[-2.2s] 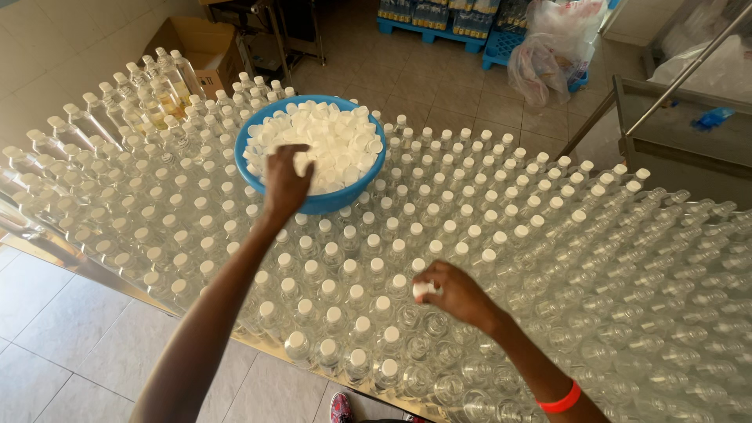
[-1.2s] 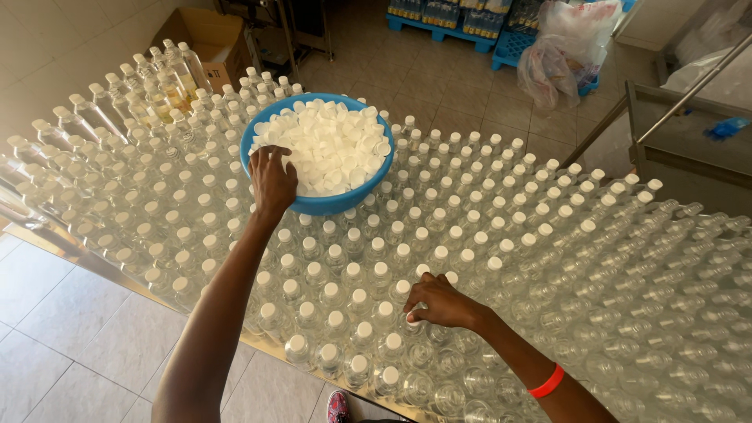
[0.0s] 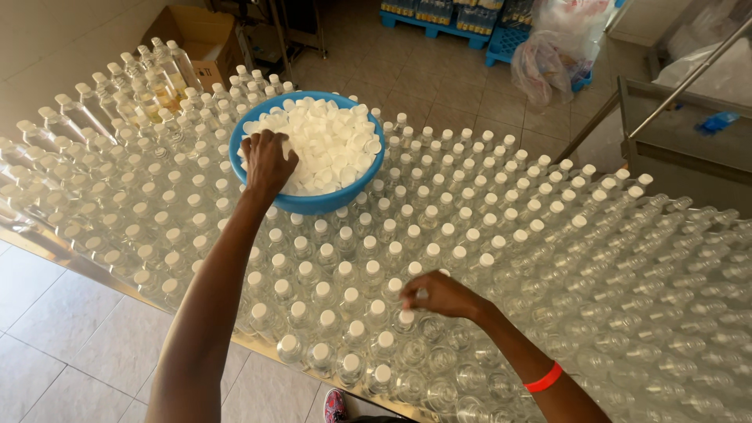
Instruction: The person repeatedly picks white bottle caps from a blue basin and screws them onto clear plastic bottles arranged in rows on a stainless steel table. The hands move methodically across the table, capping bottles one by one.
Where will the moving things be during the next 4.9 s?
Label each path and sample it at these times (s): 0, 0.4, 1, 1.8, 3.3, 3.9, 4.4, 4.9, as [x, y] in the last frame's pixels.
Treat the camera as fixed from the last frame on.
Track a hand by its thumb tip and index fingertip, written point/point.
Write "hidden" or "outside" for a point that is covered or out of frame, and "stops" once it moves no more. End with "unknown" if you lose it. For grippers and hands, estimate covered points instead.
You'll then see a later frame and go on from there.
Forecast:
white bottle cap: hidden [429, 244] [417, 351] stops
white bottle cap: hidden hidden hidden hidden [432, 298] [436, 323] stops
left hand: [292, 154]/[286, 141] [422, 241]/[433, 227] [289, 156]/[290, 142] [272, 162]/[277, 139] [406, 251]/[409, 209] [287, 154]/[286, 142] [296, 149]/[298, 128] [312, 137]/[311, 124]
right hand: [404, 309]/[402, 302] [418, 254]/[422, 224] [417, 367]/[405, 347] [411, 361]/[412, 349] [430, 314]/[429, 295] [430, 334]/[431, 325] stops

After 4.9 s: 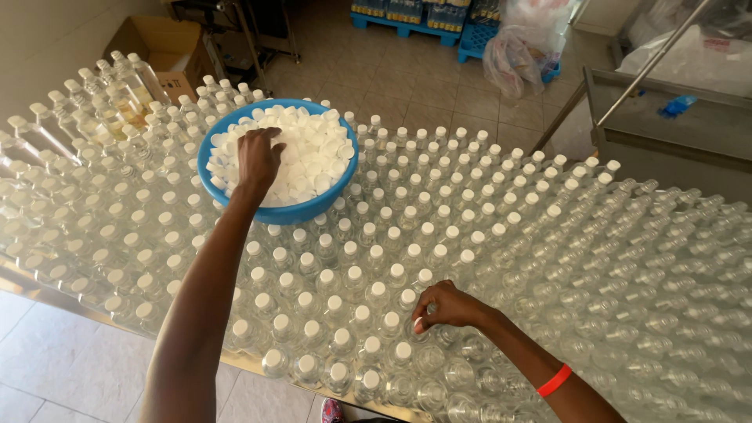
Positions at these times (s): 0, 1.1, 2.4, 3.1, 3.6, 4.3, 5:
blue basin of white caps: [277, 159] [277, 159] [277, 159] [277, 159] [280, 156] [376, 230] [379, 232]
white bottle cap: hidden [290, 188] [268, 150] [469, 338] [487, 393] [558, 368] [448, 299]
left hand: [282, 145]/[280, 132] [297, 186]/[300, 177] [280, 150]/[276, 134] [260, 208]/[256, 216] [273, 204]/[273, 204] [363, 294]/[350, 280] [350, 282]/[286, 280]
right hand: [416, 334]/[419, 323] [399, 402]/[395, 379] [398, 390]/[399, 378] [451, 348]/[455, 318] [469, 398]/[471, 371] [540, 378]/[533, 354] [438, 308]/[435, 292]

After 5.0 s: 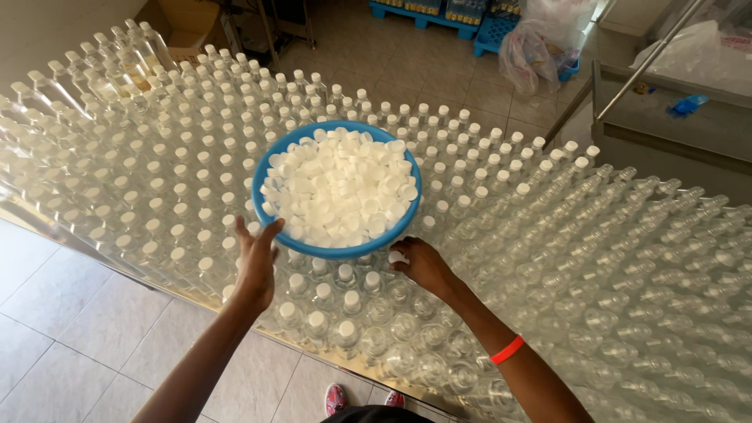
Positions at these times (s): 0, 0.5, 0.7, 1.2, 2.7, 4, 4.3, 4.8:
white bottle cap: hidden hidden hidden hidden hidden [361, 192] [370, 214] [392, 292]
left hand: [288, 216]/[238, 216] [336, 185]/[330, 155] [341, 191]/[349, 168] [354, 195]/[348, 170] [352, 182]/[350, 176] [363, 198]/[365, 183] [371, 217]/[378, 189] [340, 168]/[342, 160]
right hand: [391, 267]/[392, 253] [387, 256]/[386, 255] [388, 260]/[385, 261] [388, 259]/[386, 256] [376, 351]/[369, 332] [380, 274]/[384, 276] [370, 225]/[369, 210] [392, 308]/[391, 289]

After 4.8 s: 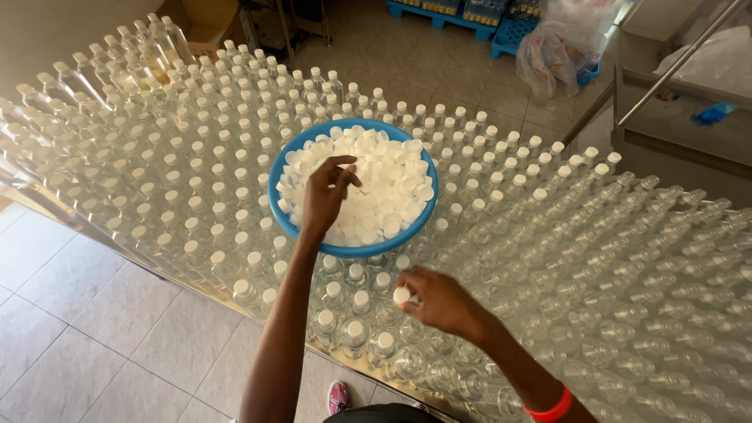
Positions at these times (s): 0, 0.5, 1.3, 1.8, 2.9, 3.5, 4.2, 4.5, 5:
white bottle cap: [402, 295] [391, 307] stops
white bottle cap: hidden hidden hidden hidden hidden hidden hidden [389, 200] [449, 238]
left hand: [354, 167]/[356, 159] [344, 172]/[348, 163] [354, 182]/[356, 164] [375, 171]/[370, 151] [355, 175]/[357, 157] [327, 176]/[333, 165] [346, 166]/[351, 142] [395, 201]/[392, 182] [434, 234]/[430, 202]
right hand: [401, 311]/[401, 292] [388, 322]/[386, 303] [385, 310]/[383, 306] [386, 311]/[385, 306] [413, 297]/[410, 284] [406, 291]/[404, 288] [410, 291]/[407, 288] [422, 280]/[419, 270] [447, 251]/[449, 230]

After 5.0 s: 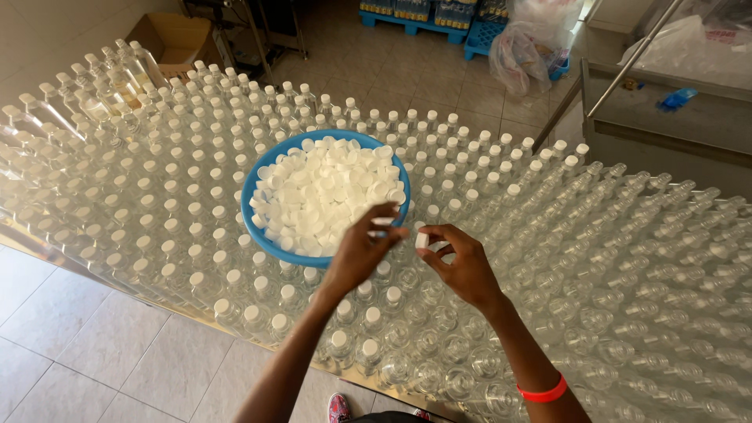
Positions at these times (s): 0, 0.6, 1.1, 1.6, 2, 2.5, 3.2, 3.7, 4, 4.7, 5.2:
white bottle cap: [422, 240] [400, 242] stops
white bottle cap: hidden hidden hidden hidden hidden hidden [323, 178] [355, 182] [381, 196] [409, 273] [411, 275]
left hand: [405, 237]/[398, 206] [305, 199]/[306, 182] [327, 193]/[324, 171] [329, 195]/[323, 173] [329, 190]/[320, 166] [323, 188]/[318, 166] [331, 182]/[318, 161] [351, 173]/[353, 175] [370, 190]/[374, 184] [329, 202]/[328, 188] [350, 199]/[346, 186]
right hand: [419, 252]/[420, 232] [396, 251]/[395, 241] [395, 246]/[397, 241] [399, 249]/[394, 243] [396, 252]/[394, 246] [396, 246]/[393, 243] [395, 247]/[393, 243] [402, 208]/[399, 188] [370, 206]/[373, 183] [401, 281]/[403, 270] [406, 278]/[403, 271]

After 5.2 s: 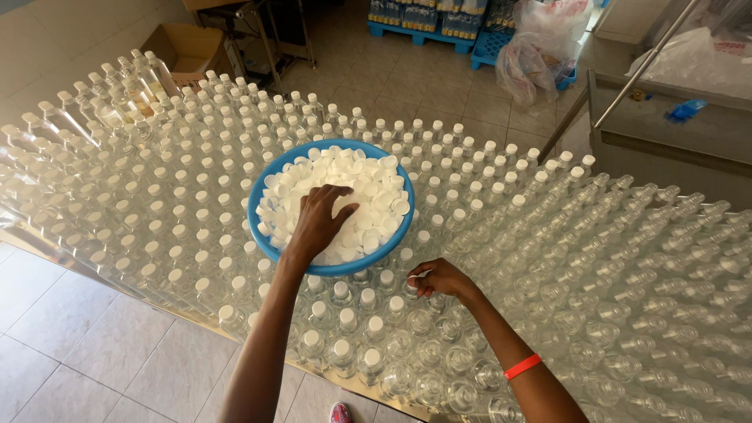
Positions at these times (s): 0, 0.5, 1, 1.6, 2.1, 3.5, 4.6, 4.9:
white bottle cap: hidden hidden [427, 243] [440, 259] [435, 257] hidden [432, 263] [432, 263]
white bottle cap: hidden hidden hidden hidden hidden [434, 232] [447, 242] [446, 245]
left hand: [356, 205]/[352, 192] [365, 199]/[358, 186] [422, 248]/[431, 239] [353, 207]/[350, 195] [348, 207]/[343, 193] [431, 235]/[435, 218] [341, 210]/[338, 199] [342, 210]/[339, 200]
right hand: [410, 284]/[408, 278] [410, 283]/[410, 277] [418, 256]/[425, 220] [436, 263]/[433, 249] [430, 257]/[431, 250] [424, 252]/[438, 222] [447, 242]/[442, 238] [443, 248]/[441, 244]

